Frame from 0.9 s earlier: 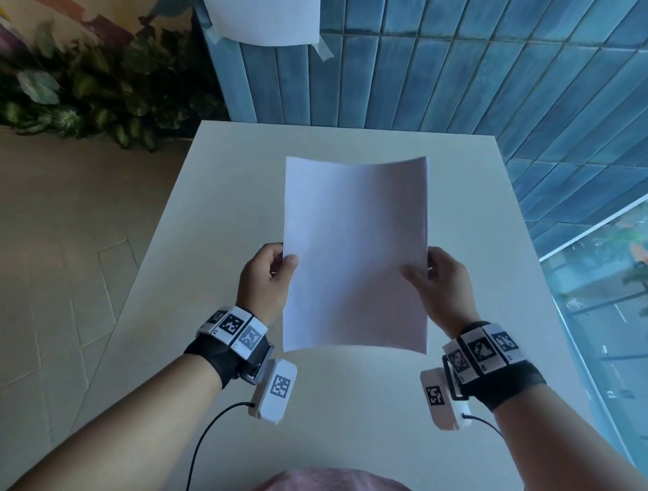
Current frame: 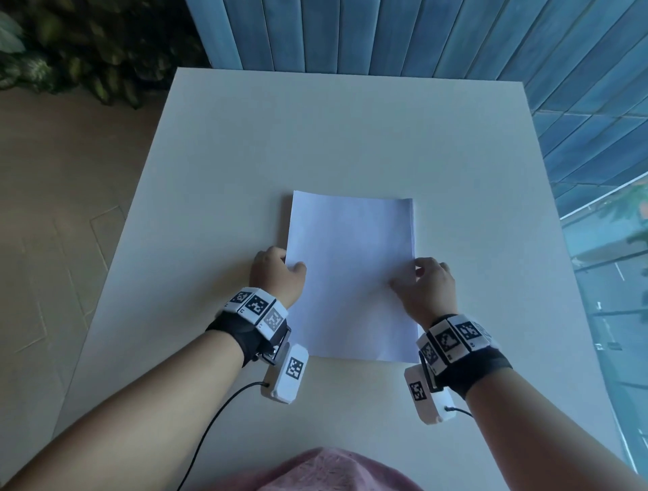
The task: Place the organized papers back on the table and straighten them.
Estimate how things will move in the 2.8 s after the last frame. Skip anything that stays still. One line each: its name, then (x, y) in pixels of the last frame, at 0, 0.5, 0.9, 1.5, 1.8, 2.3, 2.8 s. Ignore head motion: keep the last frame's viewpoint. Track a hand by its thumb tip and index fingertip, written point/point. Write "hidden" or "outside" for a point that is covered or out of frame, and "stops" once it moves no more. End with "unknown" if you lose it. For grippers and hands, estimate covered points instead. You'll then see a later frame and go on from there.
left hand: (297, 263)/(282, 268) (293, 218)/(288, 222) (292, 210)/(291, 212) (307, 240)/(283, 245) (315, 331)/(288, 304) (289, 352)/(282, 332) (292, 356)/(285, 330)
right hand: (396, 278)/(412, 262) (406, 228)/(425, 224) (405, 213)/(409, 212) (401, 244)/(422, 233) (384, 344)/(422, 295) (395, 367)/(417, 322) (397, 366)/(416, 323)

